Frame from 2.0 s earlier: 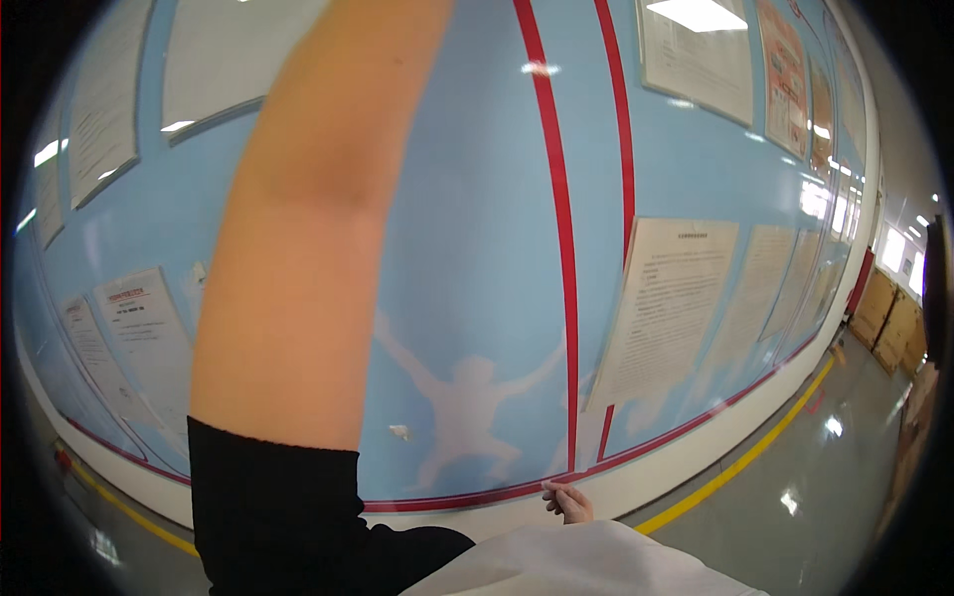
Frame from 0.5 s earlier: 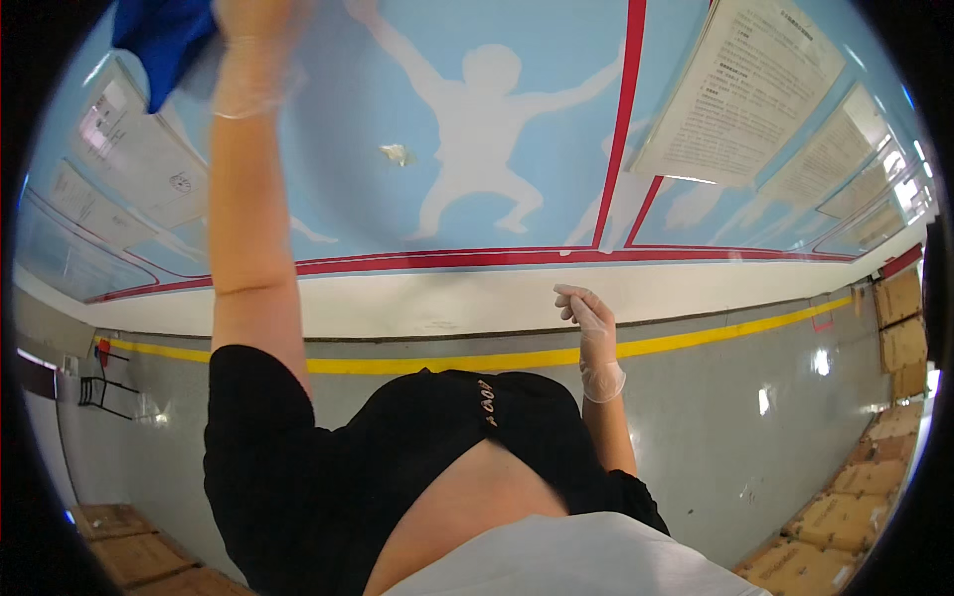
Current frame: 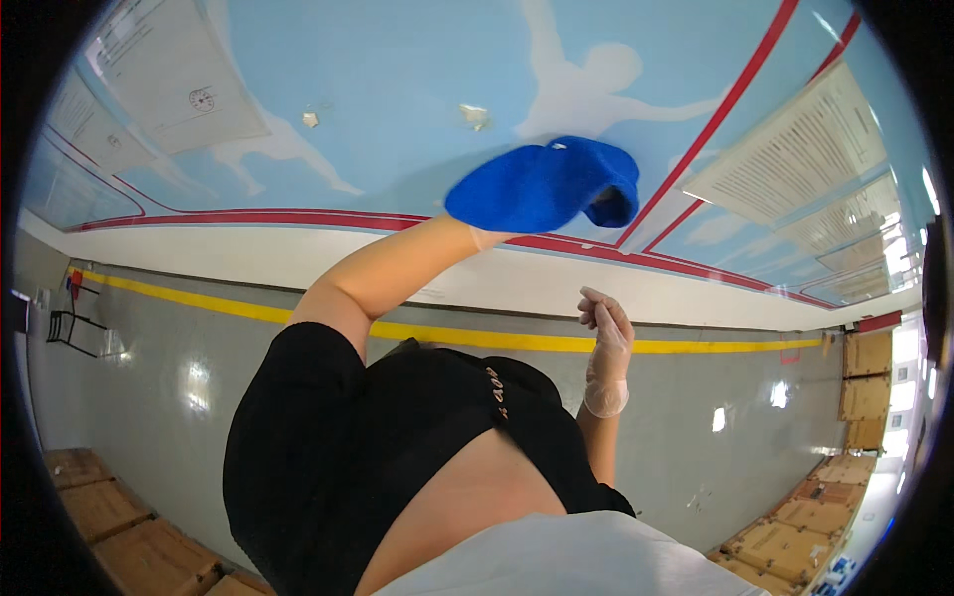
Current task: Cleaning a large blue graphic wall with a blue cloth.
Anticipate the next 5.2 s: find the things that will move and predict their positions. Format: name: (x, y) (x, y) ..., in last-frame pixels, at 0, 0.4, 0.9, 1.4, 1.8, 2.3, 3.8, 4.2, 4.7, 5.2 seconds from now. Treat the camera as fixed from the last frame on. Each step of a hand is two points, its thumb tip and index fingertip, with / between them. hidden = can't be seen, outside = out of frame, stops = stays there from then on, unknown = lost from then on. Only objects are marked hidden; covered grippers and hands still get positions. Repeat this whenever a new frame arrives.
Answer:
blue cleaning cloth: (544, 185) (356, 135) (201, 201) (422, 225) (414, 215) (393, 145) (639, 251) (748, 263) (634, 234) (801, 207)
left hand: (596, 189)/(610, 175) (373, 168)/(389, 144) (224, 195)/(226, 199) (424, 227)/(436, 219) (396, 223)/(406, 216) (303, 174)/(279, 142) (631, 97)/(622, 25) (631, 94)/(618, 21) (625, 86)/(602, 11) (610, 85)/(600, 22)
right hand: (599, 305)/(586, 293) (549, 289)/(536, 278) (476, 269)/(460, 258) (448, 254)/(477, 226) (428, 212)/(429, 174) (319, 138)/(281, 123) (611, 261)/(598, 245) (740, 259)/(761, 256) (595, 236)/(590, 205) (778, 185)/(783, 170)

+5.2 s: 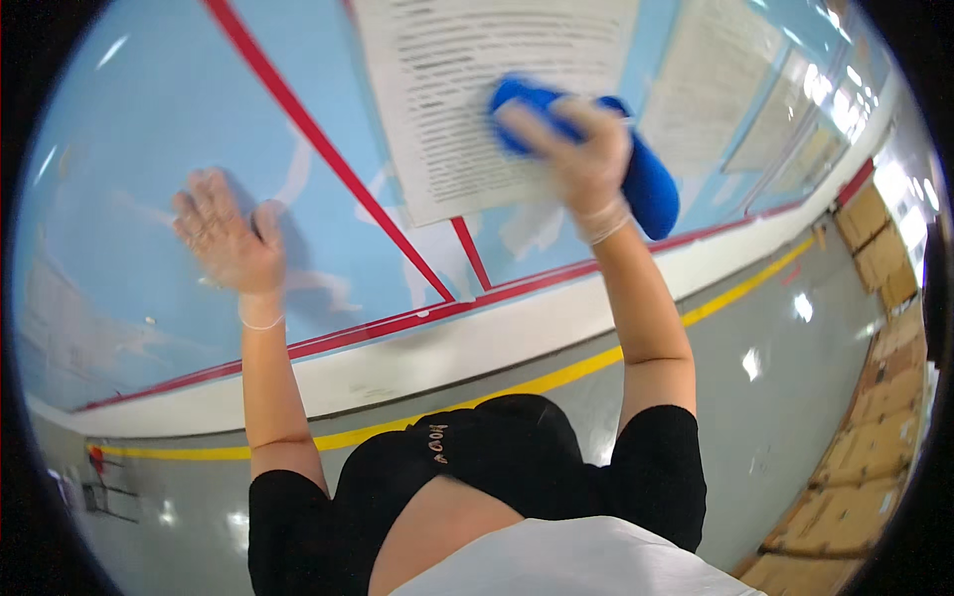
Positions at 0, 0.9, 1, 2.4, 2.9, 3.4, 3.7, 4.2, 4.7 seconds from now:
blue cleaning cloth: (589, 131) outside outside hidden hidden hidden outside outside outside
left hand: (264, 198)/(212, 168) (273, 200)/(225, 166) (271, 201)/(225, 167) (292, 214)/(251, 175) (263, 211)/(221, 175) (262, 212)/(218, 181) (259, 210)/(216, 178) (268, 202)/(222, 172) (274, 206)/(233, 170)
right hand: (546, 131)/(515, 111) outside unknown

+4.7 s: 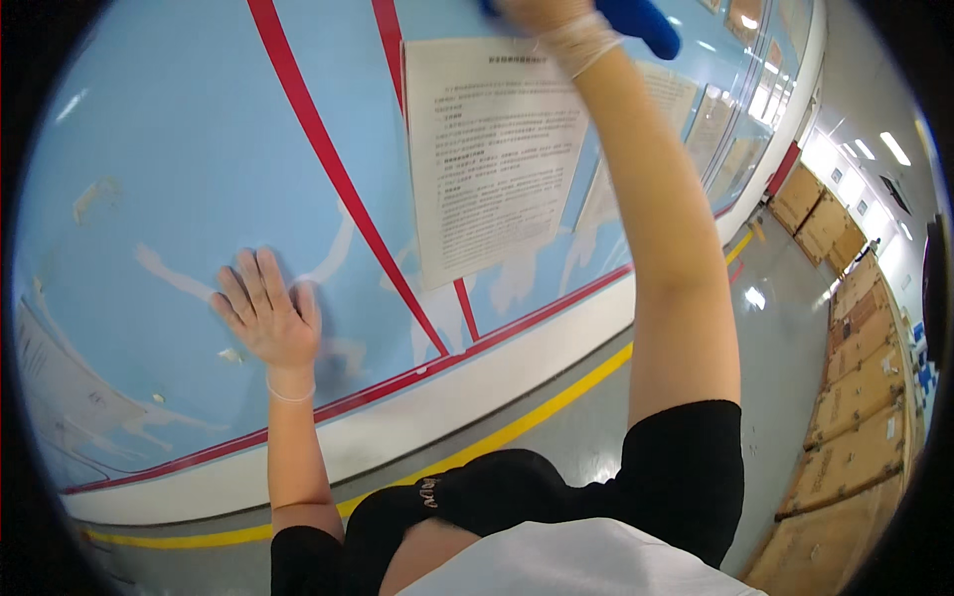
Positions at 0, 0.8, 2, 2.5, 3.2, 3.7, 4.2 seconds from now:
blue cleaning cloth: (619, 15) (515, 321) (412, 401) (365, 412) (387, 197) (404, 333) (251, 407)
left hand: (294, 280)/(258, 246) (304, 274)/(259, 239) (311, 280)/(278, 241) (365, 396)/(342, 361) (378, 54)/(385, 4) (410, 328)/(402, 303) (237, 408)/(205, 418)
right hand: outside (519, 324)/(529, 298) (420, 402)/(398, 393) (366, 400)/(350, 374) (625, 440)/(633, 430) (619, 459)/(620, 455) (609, 458)/(608, 453)

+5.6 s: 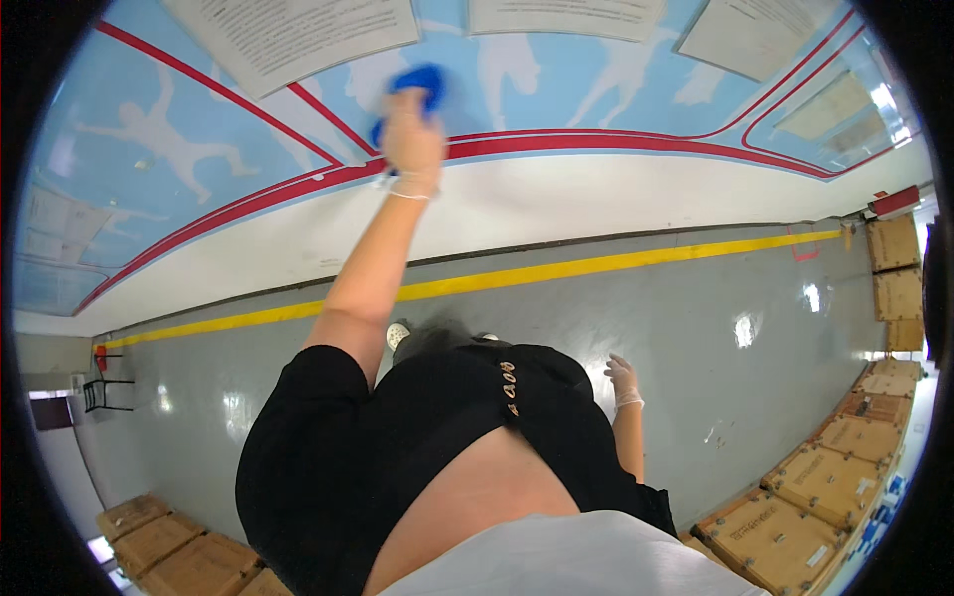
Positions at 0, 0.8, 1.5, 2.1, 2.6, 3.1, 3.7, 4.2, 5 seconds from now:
blue cleaning cloth: (413, 97) (488, 79) (479, 109) outside outside hidden hidden (748, 11) (632, 118)
left hand: (427, 118)/(420, 98) (451, 97)/(453, 85) (438, 166)/(425, 107) (347, 78)/(319, 47) (345, 80)/(319, 48) (340, 81)/(314, 50) (372, 54)/(323, 23) (510, 12)/outside (500, 38)/outside
right hand: (610, 362)/(607, 357) (576, 408)/(579, 401) (508, 123)/(493, 65) (449, 14)/(435, 4) (472, 13)/outside unknown

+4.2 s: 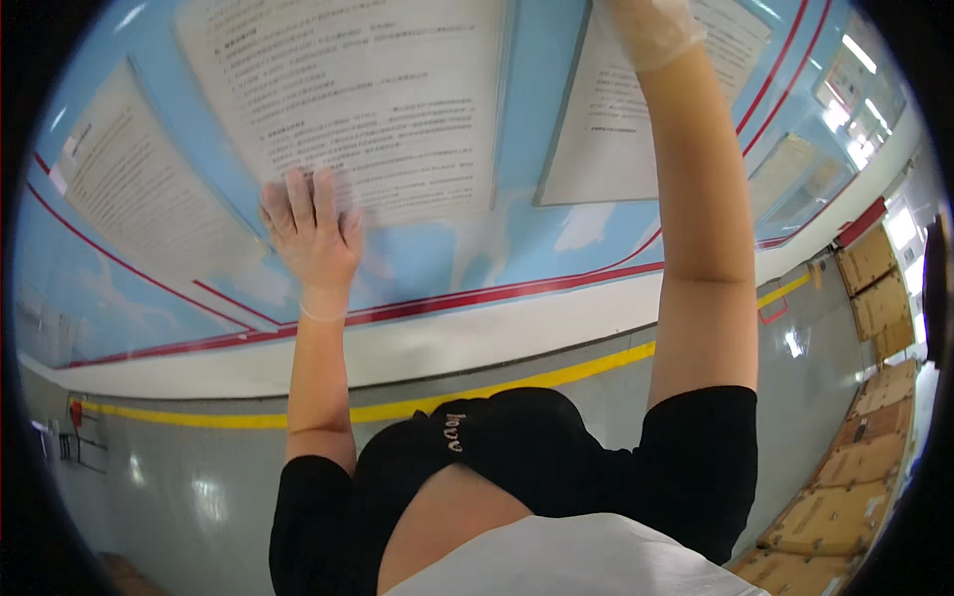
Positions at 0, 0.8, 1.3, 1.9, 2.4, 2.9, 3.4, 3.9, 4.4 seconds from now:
blue cleaning cloth: (633, 121) (528, 267) (545, 226) (261, 337) (437, 301) (721, 181) (677, 207) (636, 232) (769, 80)
left hand: (354, 207)/(323, 166) (348, 237)/(321, 196) (281, 357)/(258, 327) (242, 367)/(219, 340) (301, 350)/(285, 317) (405, 324)/(405, 288) (429, 334)/(426, 299) (455, 327)/(463, 293) (435, 340)/(439, 311)
right hand: outside (533, 288)/(529, 273) (504, 231)/(538, 211) (262, 365)/(248, 364) (452, 315)/(441, 312) (732, 193)/(732, 174) (765, 34)/(773, 6) (627, 249)/(628, 235) (761, 111)/(779, 84)

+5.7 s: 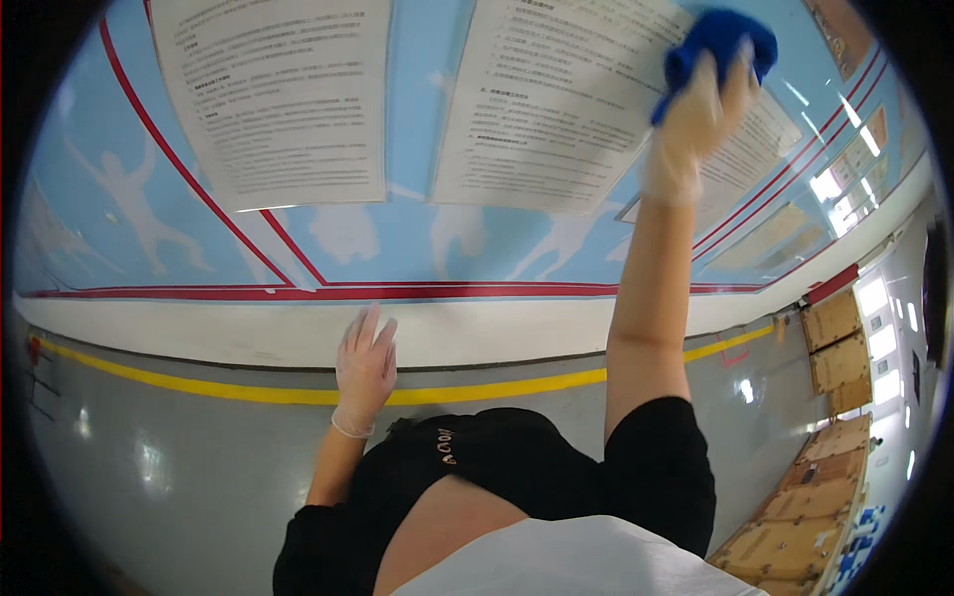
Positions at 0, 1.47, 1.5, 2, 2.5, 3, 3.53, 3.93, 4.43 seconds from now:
blue cleaning cloth: (715, 57) (418, 186) (431, 197) (551, 127) outside (836, 74) hidden hidden hidden
left hand: (387, 351)/(391, 325) (376, 352)/(383, 332) (377, 353)/(384, 333) (469, 340)/(474, 321) (489, 338)/(493, 313) (467, 281)/(480, 245) (620, 154)/(652, 122) (622, 163)/(651, 126) (623, 167)/(652, 131)
right hand: (693, 61)/(725, 40) (438, 216)/(418, 205) (447, 225)/(431, 215) (586, 167)/(571, 154) outside (828, 96)/(831, 73) unknown

